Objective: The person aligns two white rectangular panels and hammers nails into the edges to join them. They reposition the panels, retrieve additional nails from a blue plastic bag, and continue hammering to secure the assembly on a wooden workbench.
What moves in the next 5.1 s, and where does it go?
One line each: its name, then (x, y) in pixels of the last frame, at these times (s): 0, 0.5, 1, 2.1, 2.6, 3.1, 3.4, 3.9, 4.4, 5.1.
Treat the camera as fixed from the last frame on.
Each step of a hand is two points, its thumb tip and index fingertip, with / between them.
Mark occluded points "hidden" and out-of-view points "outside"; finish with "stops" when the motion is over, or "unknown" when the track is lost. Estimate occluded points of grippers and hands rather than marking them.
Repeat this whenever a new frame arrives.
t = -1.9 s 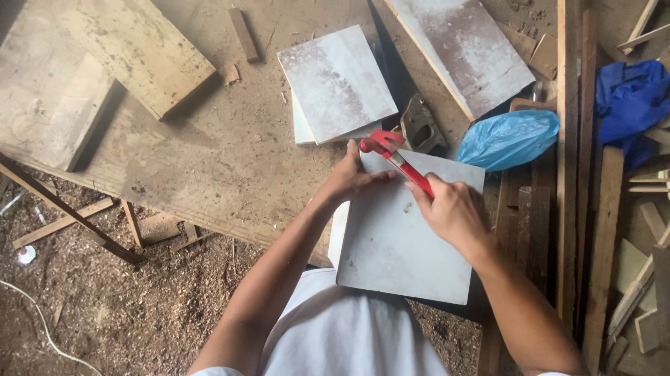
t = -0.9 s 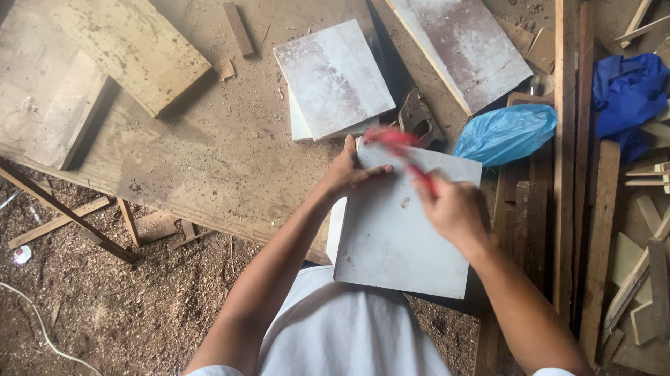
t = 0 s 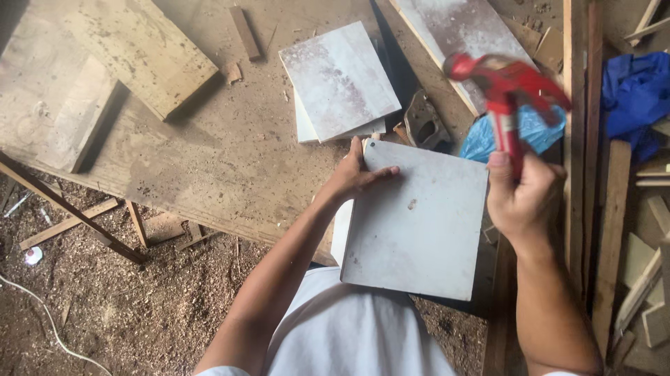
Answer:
red claw hammer: (506, 131) (473, 135) (440, 144) (456, 139) (447, 145) (426, 147) (427, 159) (471, 146) (508, 134) (445, 157)
left hand: (397, 170)/(369, 143) (396, 171)/(368, 144) (393, 170)/(365, 146) (394, 171)/(367, 147) (392, 171)/(353, 134) (391, 169)/(356, 134) (393, 170)/(359, 132) (393, 169)/(364, 134) (391, 167)/(355, 132) (390, 169)/(360, 136)
right hand: (487, 152)/(490, 169) (469, 159)/(473, 170) (441, 166)/(454, 177) (456, 168)/(467, 185) (449, 169)/(462, 183) (429, 166)/(439, 173) (428, 173)/(440, 182) (459, 163)/(460, 180) (485, 162)/(481, 165) (444, 167)/(446, 177)

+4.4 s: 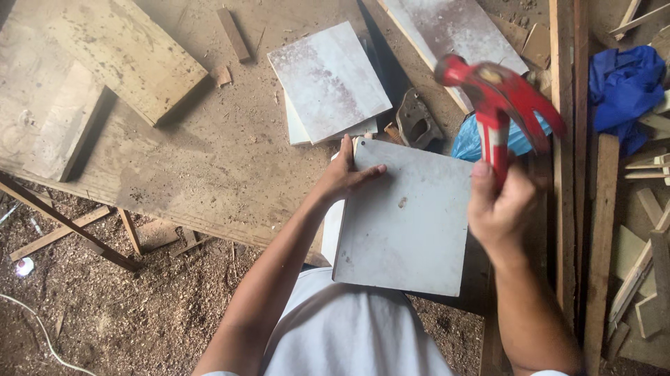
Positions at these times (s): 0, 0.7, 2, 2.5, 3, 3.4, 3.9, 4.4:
red claw hammer: (494, 134) (435, 158) (423, 157) (399, 165) (395, 169) (422, 157) (451, 149) (461, 138)
left hand: (383, 169)/(348, 135) (382, 171)/(352, 138) (380, 171)/(360, 147) (376, 171)/(358, 144) (375, 171)/(357, 146) (375, 169)/(353, 137) (378, 171)/(344, 133) (376, 171)/(344, 135)
right hand: (472, 162)/(470, 165) (434, 168)/(437, 177) (427, 177)/(437, 184) (405, 183)/(423, 192) (401, 186)/(417, 191) (420, 166)/(422, 171) (442, 168)/(436, 176) (456, 162)/(449, 167)

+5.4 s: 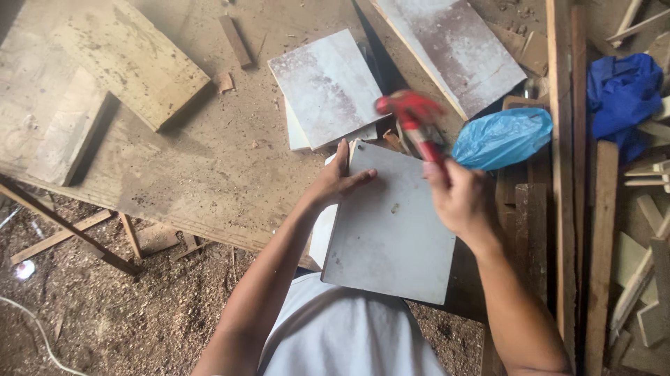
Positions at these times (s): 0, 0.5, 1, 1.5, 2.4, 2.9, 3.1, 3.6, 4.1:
red claw hammer: (421, 142) (415, 148) (404, 158) (392, 165) (427, 140) (394, 155) (439, 136) (406, 158) (394, 159)
right hand: (426, 164)/(432, 173) (420, 164)/(433, 175) (409, 175)/(421, 185) (397, 182)/(414, 187) (424, 161)/(431, 169) (400, 172)/(413, 182) (431, 159)/(435, 172) (408, 176)/(414, 178) (396, 177)/(409, 184)

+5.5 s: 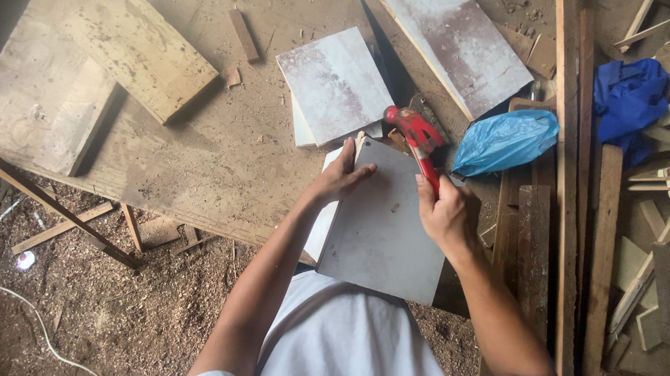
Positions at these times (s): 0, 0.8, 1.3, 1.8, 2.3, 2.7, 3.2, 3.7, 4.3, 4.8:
red claw hammer: (423, 160) (398, 168) (397, 163) (399, 164) (420, 162) (481, 182) (481, 150) (480, 129) (480, 122) (489, 126)
joined white panel assembly: (381, 219) (379, 218) (377, 217) (376, 218) (380, 222) (374, 217) (381, 208) (399, 198) (390, 187) (389, 187)
left hand: (374, 167)/(350, 139) (370, 164)/(349, 139) (370, 164)/(347, 139) (370, 163)/(350, 138) (384, 172)/(360, 142) (341, 158)/(336, 125) (341, 152)/(335, 122) (345, 207)/(331, 147) (351, 253)/(328, 219) (330, 244)/(315, 220)
right hand: (416, 175)/(424, 178) (401, 185)/(415, 194) (398, 181)/(414, 191) (399, 182)/(410, 190) (418, 181)/(425, 198) (454, 194)/(460, 209) (446, 170)/(458, 188) (452, 149)/(463, 159) (451, 143)/(462, 154) (454, 142)/(464, 153)

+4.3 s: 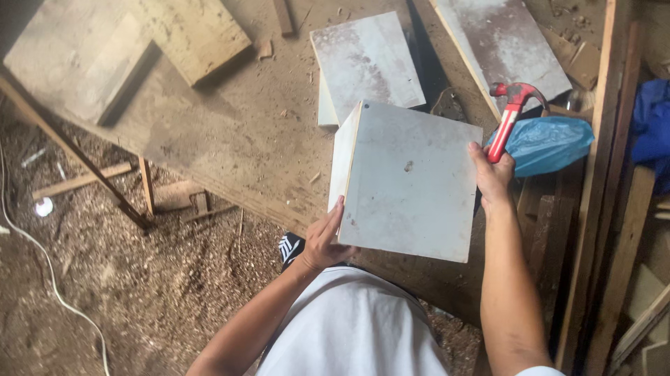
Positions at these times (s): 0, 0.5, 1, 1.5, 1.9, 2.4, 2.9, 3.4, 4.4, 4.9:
red claw hammer: (506, 126) (510, 139) (507, 133) (504, 137) (504, 137) (503, 137) (504, 134) (504, 136) (508, 148) (472, 166)
joined white panel assembly: (405, 180) (406, 174) (409, 173) (410, 175) (408, 173) (408, 174) (409, 172) (409, 172) (399, 176) (384, 187)
left hand: (357, 241)/(339, 202) (337, 229)/(327, 200) (348, 242)/(338, 217) (358, 248)/(350, 223) (361, 247)/(355, 223) (360, 250)/(353, 225) (360, 255)/(352, 225) (350, 245)/(345, 217) (373, 131)/(356, 99) (394, 140)/(386, 120)
right hand: (472, 144)/(482, 157) (476, 144)/(484, 156) (476, 138)/(487, 151) (480, 144)/(489, 156) (481, 144)/(487, 156) (479, 144)/(486, 156) (479, 141)/(487, 153) (477, 141)/(486, 152) (468, 151)/(476, 163) (448, 172)/(450, 184)

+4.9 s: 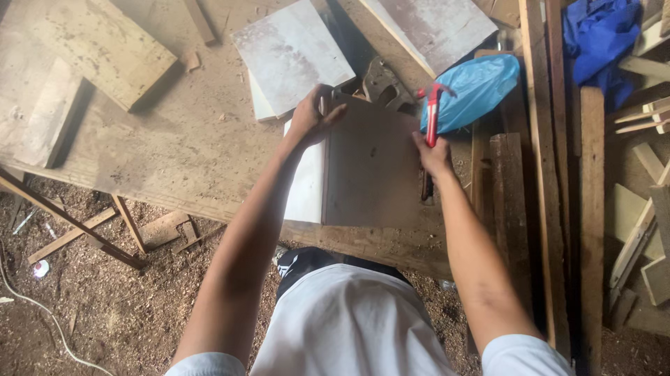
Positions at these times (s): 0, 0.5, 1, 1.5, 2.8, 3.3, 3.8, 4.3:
red claw hammer: (432, 120) (426, 137) (429, 148) (425, 163) (441, 222) stops
light blue plastic bag: (473, 91) (473, 91) (473, 91) (473, 91) (471, 156) (466, 164) (471, 159) (469, 158)
left hand: (342, 108)/(331, 90) (352, 137)/(332, 103) (304, 128)/(311, 116) (371, 138)/(375, 124) (445, 168)/(434, 161) (435, 169)/(428, 172) (433, 162)/(434, 156) (359, 112)/(347, 87)
right hand: (414, 134)/(421, 147) (406, 144)/(412, 156) (414, 155)/(418, 166) (416, 168)/(426, 177) (436, 177)/(435, 167) (436, 170)/(435, 164) (454, 182)/(447, 177) (435, 204)/(435, 200)

